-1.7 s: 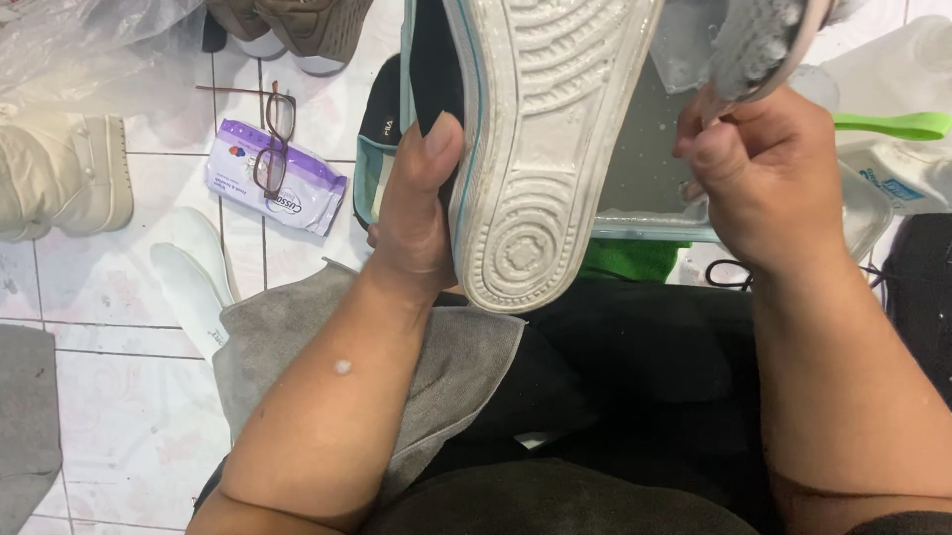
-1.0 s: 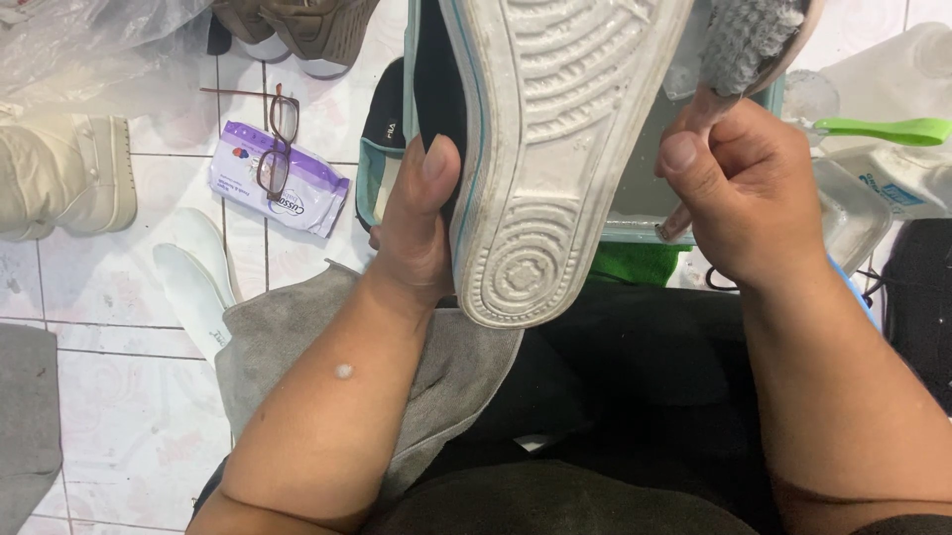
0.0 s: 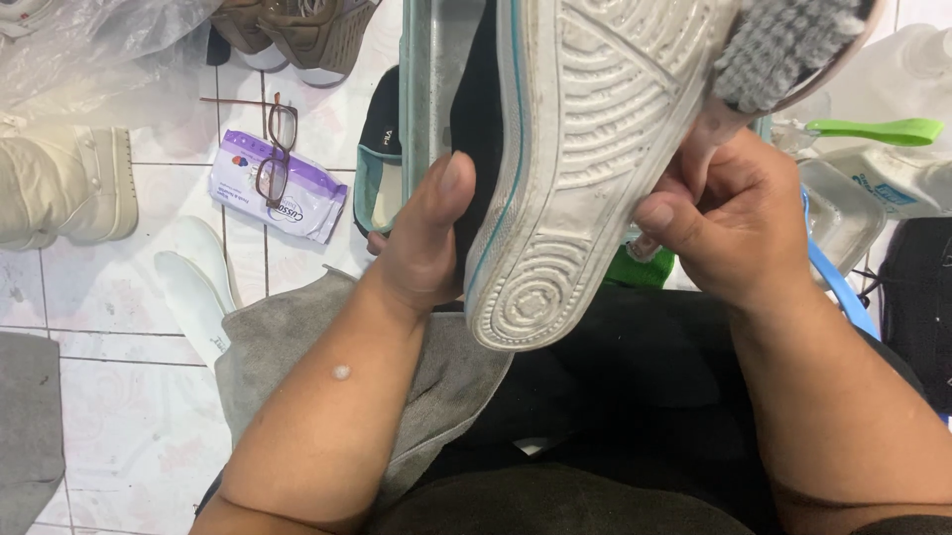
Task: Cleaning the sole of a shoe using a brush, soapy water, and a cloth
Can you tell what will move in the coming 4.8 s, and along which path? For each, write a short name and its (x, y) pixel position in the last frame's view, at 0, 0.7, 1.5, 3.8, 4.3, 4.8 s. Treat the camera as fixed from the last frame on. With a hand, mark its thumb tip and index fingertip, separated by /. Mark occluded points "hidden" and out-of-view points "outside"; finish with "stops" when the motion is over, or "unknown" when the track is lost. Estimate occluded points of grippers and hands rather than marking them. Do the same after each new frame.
black slip-on shoe with white sole and teal trim: (588, 126) (595, 102) (594, 106) (623, 113) (612, 103) (620, 93)
pink scrub brush with grey bristles: (721, 122) (694, 136) (701, 114) (698, 121) (695, 113) (711, 104)
left hand: (467, 161)/(569, 155) (520, 125)/(557, 131) (521, 113)/(586, 115) (788, 128)/(772, 161) unknown
right hand: (646, 206)/(692, 209) (629, 195)/(669, 206) (634, 185)/(635, 127) (638, 167)/(656, 83) (629, 164)/(662, 58) (636, 161)/(665, 82)

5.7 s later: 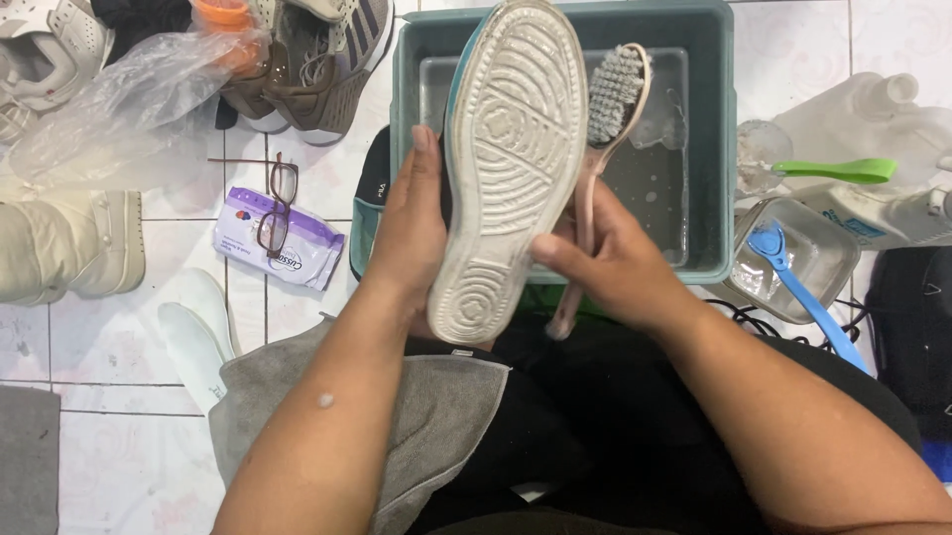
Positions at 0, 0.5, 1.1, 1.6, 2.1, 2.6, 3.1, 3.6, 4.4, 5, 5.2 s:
black slip-on shoe with white sole and teal trim: (503, 171) (523, 212) (525, 240) (513, 224) (518, 223) (516, 213) (514, 205) (510, 209) (518, 217) (487, 180) (488, 190)
pink scrub brush with grey bristles: (589, 181) (637, 162) (663, 140) (606, 209) (680, 134) (583, 238) (652, 132) (602, 209) (665, 126) (565, 258) (618, 167)
left hand: (425, 133)/(457, 125) (488, 153)/(513, 177) (507, 172)/(516, 187) (484, 156)/(511, 174) (496, 164)/(513, 173) (490, 161)/(508, 172) (480, 156)/(501, 165) (476, 166)/(501, 182) (489, 176)/(509, 192) (426, 136)/(477, 142) (427, 138)/(474, 144)
right hand: (524, 240)/(539, 184) (587, 166)/(622, 181) (603, 149)/(644, 159) (570, 187)/(593, 198) (614, 138)/(639, 164) (559, 204)/(577, 214) (610, 132)/(655, 170) (573, 184)/(612, 210) (623, 122)/(653, 163) (539, 224)/(575, 242) (579, 167)/(621, 198)

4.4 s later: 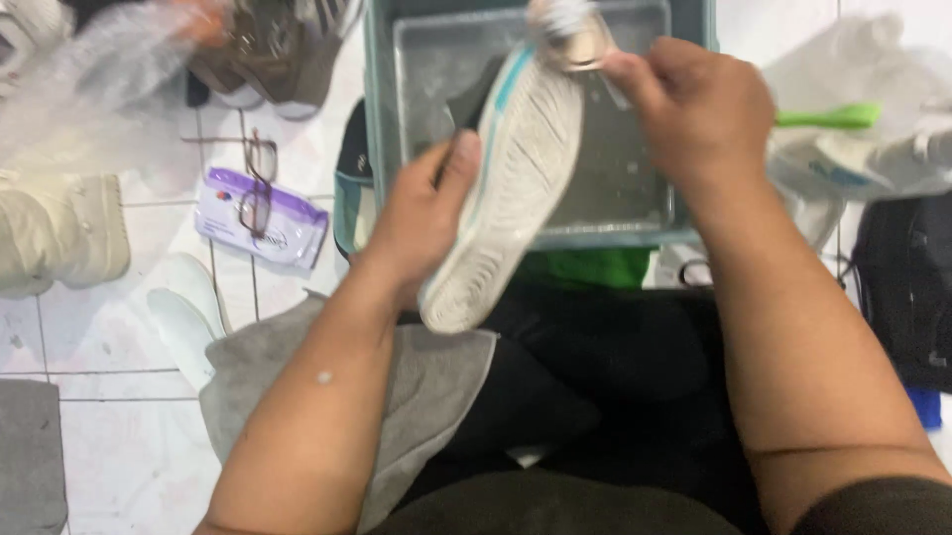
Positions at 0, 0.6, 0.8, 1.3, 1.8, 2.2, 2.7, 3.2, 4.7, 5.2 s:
black slip-on shoe with white sole and teal trim: (506, 181) (472, 144) (473, 154) (452, 129) (452, 140) (462, 136) (325, 103) (317, 67) (525, 58) (547, 79)
pink scrub brush with grey bristles: (647, 74) (552, 218) (604, 120) (535, 238) (601, 128) (639, 101) (554, 282) (769, 125) (822, 276) (822, 276)
left hand: (473, 139)/(496, 157) (406, 98)/(460, 106) (407, 101)/(457, 108) (383, 95)/(442, 90) (381, 97)/(443, 97) (390, 93)/(450, 92) (191, 103)/(242, 26) (241, 96)/(305, 24) (423, 128)/(416, 133) (494, 138)/(496, 151)
right hand: (609, 80)/(641, 122) (528, 190)/(565, 208) (566, 129)/(610, 160) (509, 227)/(559, 228) (557, 150)/(610, 154) (601, 99)/(651, 135) (558, 283)/(564, 286) (780, 156)/(772, 151) (510, 188)/(588, 18) (524, 166)/(604, 17)

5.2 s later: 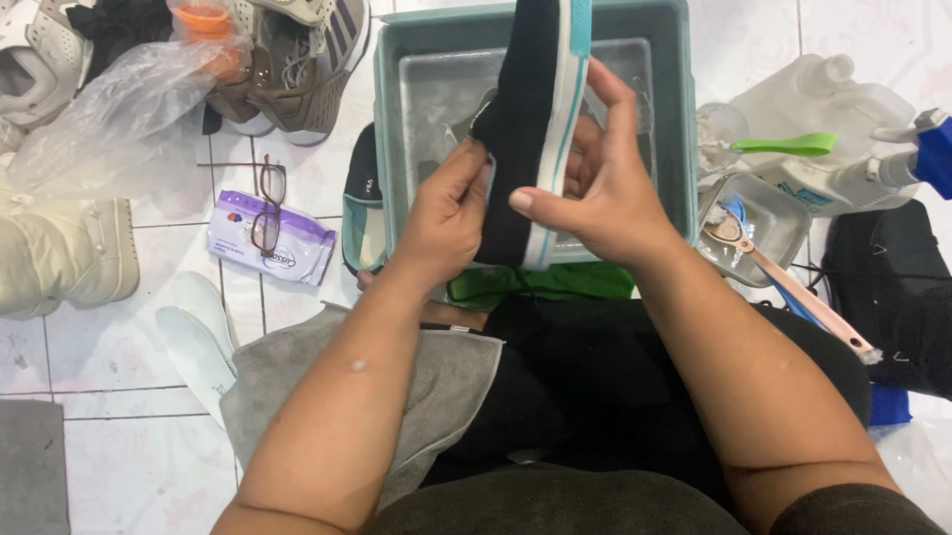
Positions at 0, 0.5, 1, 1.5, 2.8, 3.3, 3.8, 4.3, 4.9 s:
black slip-on shoe with white sole and teal trim: (535, 119) (455, 109) (397, 104) (431, 108) (427, 111) (426, 113) (424, 113) (443, 112) (438, 111)
left hand: (489, 169)/(491, 180) (375, 119)/(450, 88) (349, 111)/(376, 95) (380, 107)/(419, 92) (383, 117)/(410, 109) (380, 121)/(401, 126) (379, 120)/(402, 112) (396, 117)/(424, 113) (397, 119)/(421, 112)
right hand: (518, 196)/(583, 68) (463, 214)/(539, 72) (551, 172)/(544, 167) (578, 191)/(556, 168) (556, 186)/(559, 170) (562, 186)/(557, 178) (547, 169)/(540, 167) (575, 111)/(563, 131) (543, 117)/(524, 126)

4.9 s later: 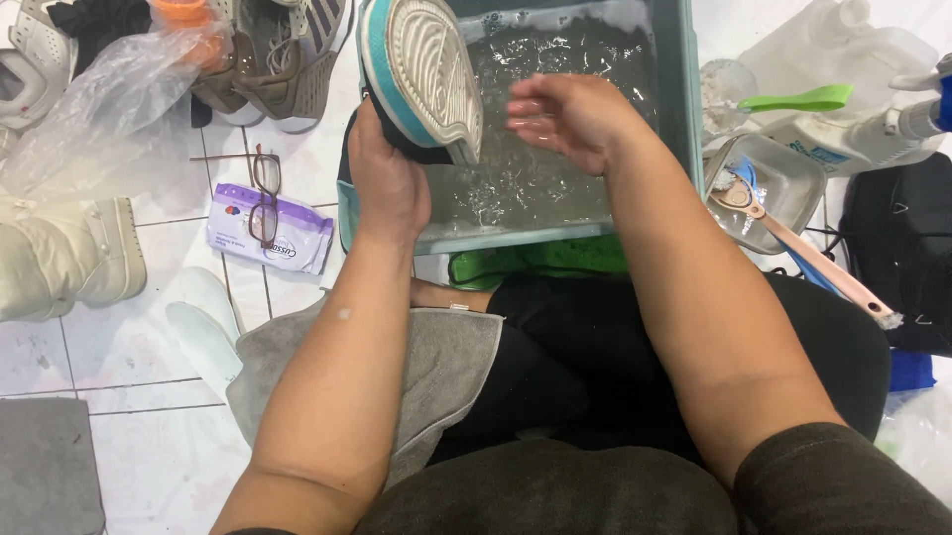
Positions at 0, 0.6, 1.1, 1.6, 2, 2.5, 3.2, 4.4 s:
black slip-on shoe with white sole and teal trim: (419, 80) (423, 80) (431, 82) (447, 90) (451, 84) (451, 81) (449, 83) (462, 84)
left hand: (377, 92)/(402, 83) (378, 85)/(410, 73) (378, 88)/(411, 86) (402, 83)/(427, 73) (414, 83)/(434, 97) (406, 87)/(417, 71) (410, 81)/(444, 90) (423, 81)/(421, 125)
right hand: (533, 81)/(515, 93) (524, 31)/(503, 62) (557, 85)/(544, 90) (585, 69)/(576, 81) outside/(493, 13) (603, 112)/(591, 111) outside/(470, 8) (525, 36)/(478, 23)

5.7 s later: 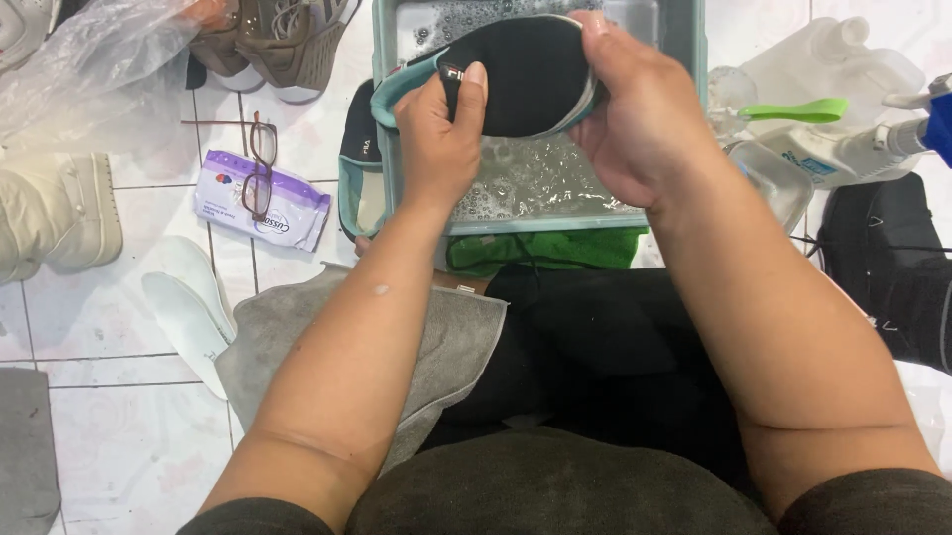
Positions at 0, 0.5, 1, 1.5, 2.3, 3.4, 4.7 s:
black slip-on shoe with white sole and teal trim: (498, 82) (502, 76) (476, 80) (511, 102) (521, 121) (467, 78) (481, 105)
left hand: (472, 70)/(455, 126) (465, 68)/(445, 117) (471, 71)/(454, 121) (507, 96)/(486, 130) (546, 146)/(483, 163) (421, 53)/(432, 38) (383, 44)/(503, 65)
right hand: (593, 14)/(550, 18) (619, 102)/(597, 118) (650, 12)/(621, 52) (612, 37)/(568, 55) (626, 35)/(580, 50) (598, 81)/(584, 102) (567, 54)/(535, 83)

